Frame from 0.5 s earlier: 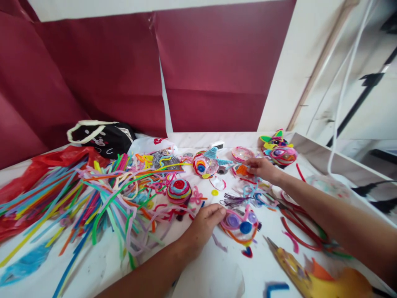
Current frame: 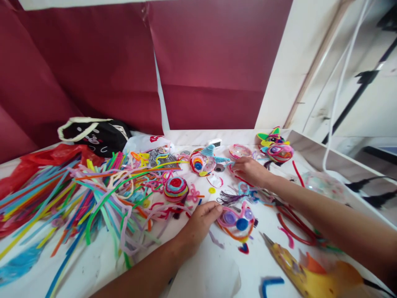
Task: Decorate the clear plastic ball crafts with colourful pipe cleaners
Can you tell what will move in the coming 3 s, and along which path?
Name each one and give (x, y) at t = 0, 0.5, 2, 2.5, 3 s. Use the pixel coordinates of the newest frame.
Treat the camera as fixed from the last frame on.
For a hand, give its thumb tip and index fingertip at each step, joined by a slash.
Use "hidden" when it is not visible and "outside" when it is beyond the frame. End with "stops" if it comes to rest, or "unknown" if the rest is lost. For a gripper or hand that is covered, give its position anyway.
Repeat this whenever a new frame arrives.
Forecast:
clear ball half with orange and blue decoration: (236, 170) hidden (244, 172) stops
right hand: (237, 171)/(234, 173) (226, 176)/(230, 175) (304, 201)/(306, 207) unknown

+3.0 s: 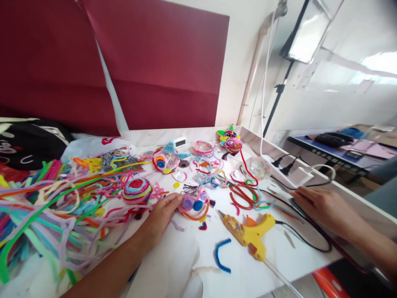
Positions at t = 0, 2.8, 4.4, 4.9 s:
pink striped pipe cleaner ball craft: (233, 145) (234, 132) (229, 149) (229, 149)

